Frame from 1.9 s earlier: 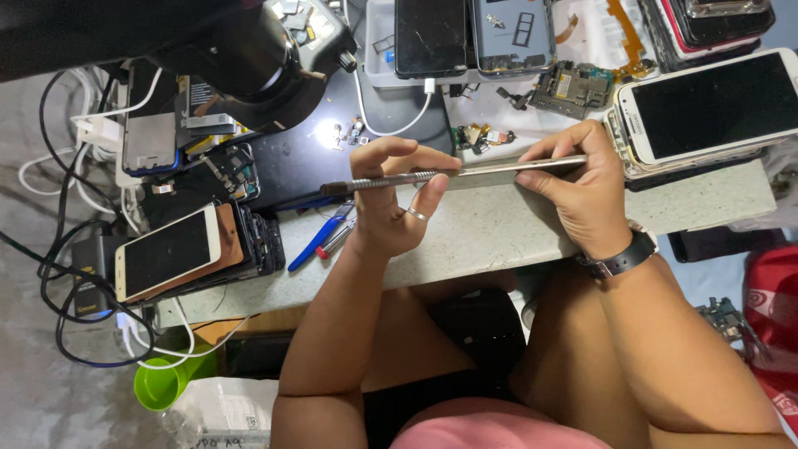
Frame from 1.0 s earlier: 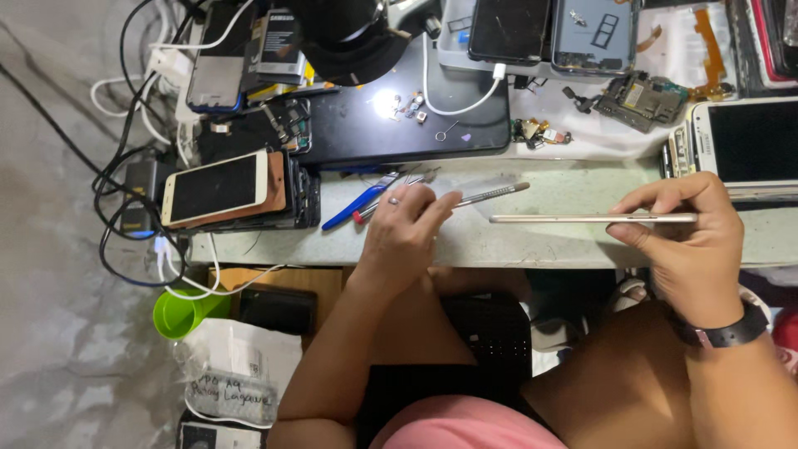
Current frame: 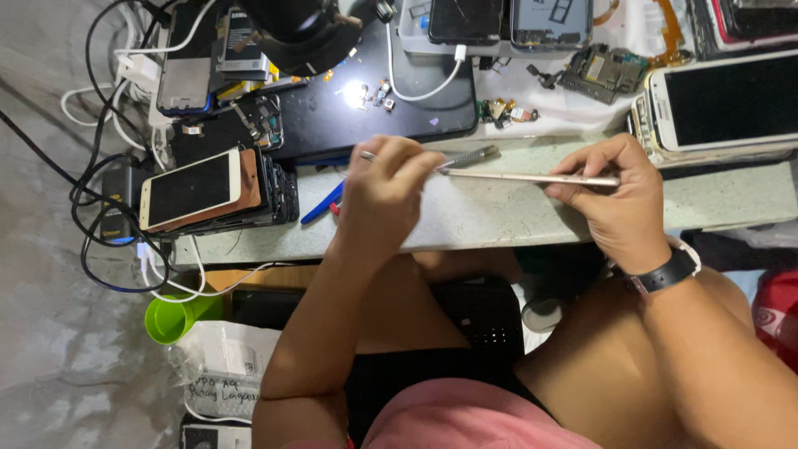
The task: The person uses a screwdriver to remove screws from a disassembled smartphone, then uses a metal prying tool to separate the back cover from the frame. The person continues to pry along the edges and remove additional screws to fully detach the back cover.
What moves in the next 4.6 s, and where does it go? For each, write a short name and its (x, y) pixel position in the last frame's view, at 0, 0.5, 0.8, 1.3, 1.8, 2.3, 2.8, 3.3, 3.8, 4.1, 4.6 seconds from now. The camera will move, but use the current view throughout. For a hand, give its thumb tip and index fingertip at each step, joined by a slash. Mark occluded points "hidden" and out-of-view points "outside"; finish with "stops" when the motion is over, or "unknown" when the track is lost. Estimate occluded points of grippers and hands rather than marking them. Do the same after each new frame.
left hand: (425, 168)/(437, 157) (462, 191)/(496, 171) (481, 185)/(511, 167) (492, 182)/(518, 160) (515, 173)/(532, 159) (491, 175)/(507, 167) (498, 155)/(492, 161) (501, 157)/(494, 164) (492, 164)/(503, 167) (489, 168)/(507, 162) (497, 166)/(505, 163)
right hand: (549, 189)/(590, 170) (547, 190)/(584, 175) (548, 189)/(583, 175) (548, 189)/(585, 175) (549, 186)/(586, 175) (550, 184)/(587, 170) (547, 183)/(586, 169) (548, 183)/(587, 168) (548, 182)/(587, 167) (548, 182)/(588, 165) (524, 176)/(525, 163)

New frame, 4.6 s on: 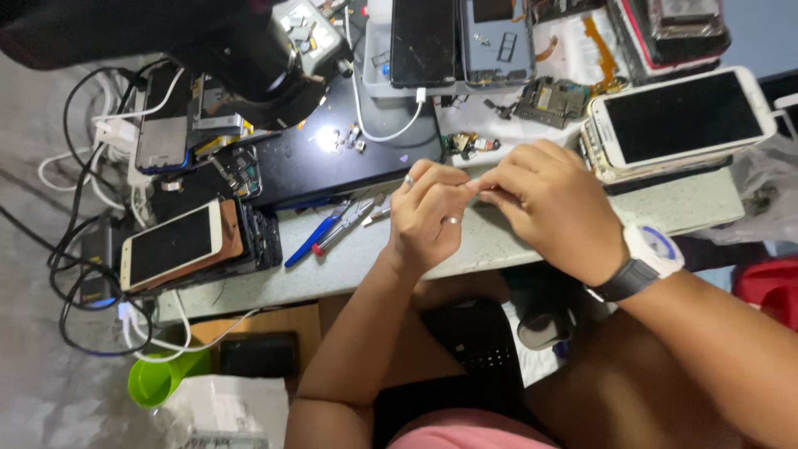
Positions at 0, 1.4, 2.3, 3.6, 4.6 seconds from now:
gold-framed smartphone: (484, 195) (490, 193) (483, 194) (491, 217) (476, 226)
left hand: (461, 191)/(467, 188) (450, 176)/(449, 171) (451, 175)/(445, 171) (410, 170)/(396, 166) (356, 174)/(356, 172)
right hand: (486, 198)/(486, 186) (510, 117)/(508, 116) (511, 214)/(498, 183) (515, 229)/(512, 211) (509, 248)/(500, 228)

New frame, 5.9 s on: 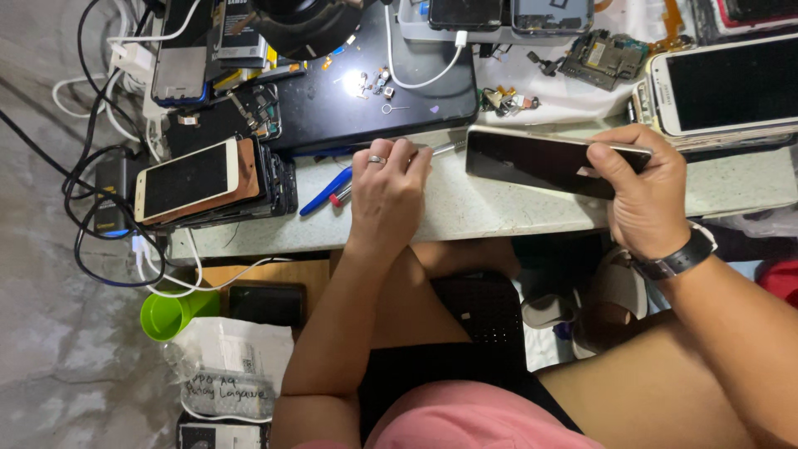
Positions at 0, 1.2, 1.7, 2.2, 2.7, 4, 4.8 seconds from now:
metal prying knife: (434, 152) (434, 123) (468, 188) (474, 196) (497, 215) (496, 209) (461, 207)
left hand: (426, 169)/(429, 150) (473, 136)/(454, 117) (510, 175)/(486, 163) (517, 180)/(490, 175) (528, 194)/(500, 193) (525, 186)/(505, 183) (497, 180)/(485, 183)
right hand: (594, 150)/(597, 144) (592, 146)/(604, 157) (581, 151)/(593, 162) (583, 156)/(593, 163) (585, 151)/(597, 159) (588, 150)/(596, 168) (576, 163)/(590, 177)

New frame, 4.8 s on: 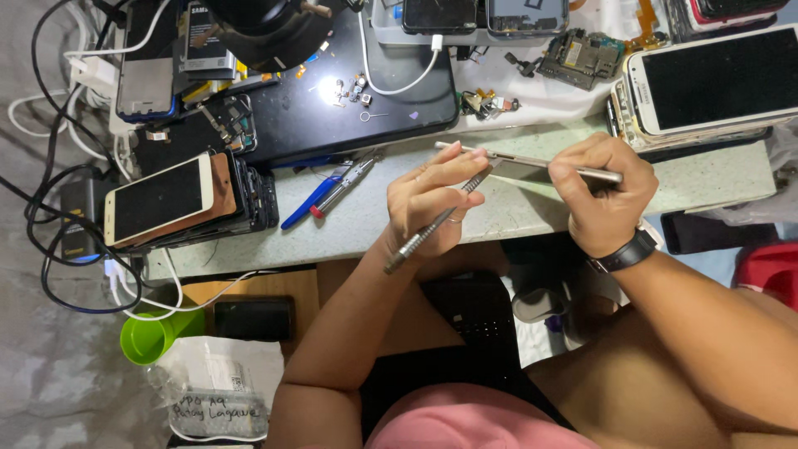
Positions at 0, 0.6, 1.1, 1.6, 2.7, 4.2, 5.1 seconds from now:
gold-framed smartphone: (529, 168) (517, 172) (502, 190) (502, 195) (500, 187) (500, 172) (500, 172)
metal prying knife: (439, 218) (434, 221) (377, 163) (353, 186) (370, 192) (392, 190) (392, 191)
black plastic inner cover: hidden hidden (493, 205) (493, 212) (488, 208) (607, 102) (493, 158)
left hand: (478, 185)/(465, 190) (481, 191)/(468, 201) (419, 156)/(399, 146) (393, 174)/(386, 164) (423, 186)/(415, 174) (433, 188)/(422, 178) (434, 191)/(423, 180)
right hand: (556, 164)/(571, 177) (535, 185)/(556, 184) (506, 225)/(524, 214) (513, 236)/(523, 224) (505, 224)/(510, 201) (620, 121)/(610, 114) (584, 191)/(589, 165)

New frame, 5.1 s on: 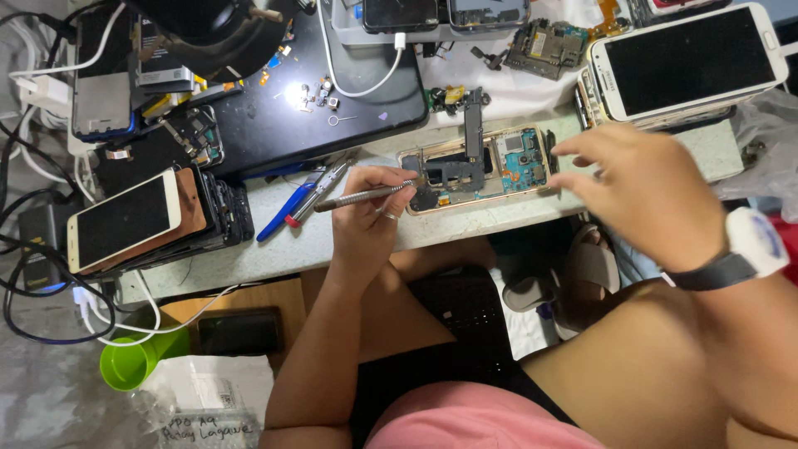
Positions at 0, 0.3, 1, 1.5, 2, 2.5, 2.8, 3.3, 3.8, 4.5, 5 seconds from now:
gold-framed smartphone: (476, 168) (476, 168) (476, 168) (476, 168) (476, 168) (467, 171) (457, 185) (436, 208) (418, 217) (419, 212) (440, 197)
metal prying knife: (368, 195) (368, 194) (372, 195) (368, 195) (342, 199) (442, 225) (432, 234) (403, 250) (387, 273) (380, 273) (407, 251)
black plastic inner cover: (466, 156) (466, 156) (458, 154) (457, 152) (473, 136) (584, 42) (672, 32) (461, 155) (485, 158) (536, 146) (527, 171)
left hand: (410, 191)/(398, 181) (411, 191)/(399, 180) (412, 193)/(401, 180) (410, 194)/(399, 182) (391, 193)/(372, 183) (435, 227)/(440, 200) (422, 237)/(432, 213) (409, 246)/(408, 234) (395, 254)/(384, 248) (398, 252)/(390, 237) (422, 233)/(410, 226)
right hand: (559, 182)/(562, 155) (558, 188)/(557, 174) (459, 193)/(453, 152) (463, 196)/(462, 163) (472, 149)/(482, 126) (574, 64)/(596, 42) (645, 43)/(681, 2) (464, 161)/(475, 137) (479, 196)/(501, 152) (517, 173)/(555, 170) (514, 132)/(525, 127)

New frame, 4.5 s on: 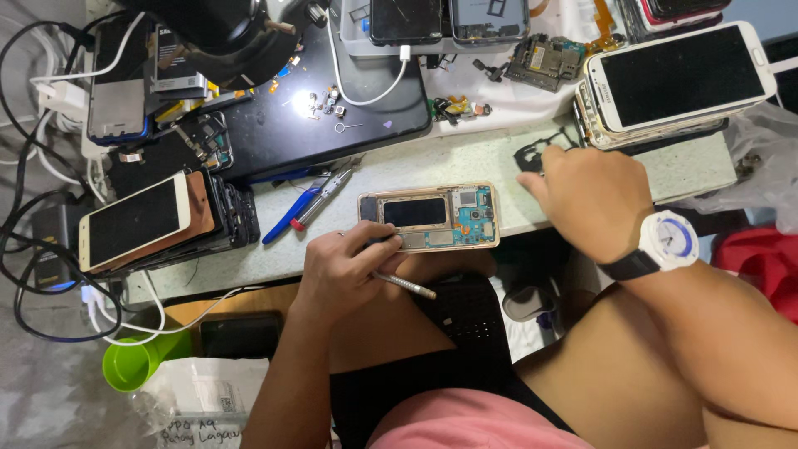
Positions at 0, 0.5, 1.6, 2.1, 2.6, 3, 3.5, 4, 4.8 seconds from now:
gold-framed smartphone: (428, 218) (449, 204) (446, 187) (447, 181) (453, 180) (454, 181) (445, 183) (438, 182) (436, 184)
metal prying knife: (387, 278) (414, 257) (397, 184) (396, 183) (392, 185) (390, 190) (424, 238) (394, 226) (341, 221)
black plastic inner cover: (541, 157) (533, 181) hidden (541, 200) stops
left hand: (405, 258)/(397, 242) (428, 240)/(417, 232) (397, 174)/(404, 162) (390, 172)/(397, 161) (383, 172)/(395, 155) (388, 168)/(396, 153) (444, 217)/(436, 202) (426, 203)/(403, 198) (369, 183)/(357, 175)
right hand: (522, 182)/(559, 181) (520, 143)/(531, 139) (485, 221)/(461, 143) (487, 183)/(483, 131) (500, 166)/(490, 133) (506, 152)/(492, 133) (494, 164)/(486, 142) (471, 220)/(467, 198) (411, 226)/(405, 195)

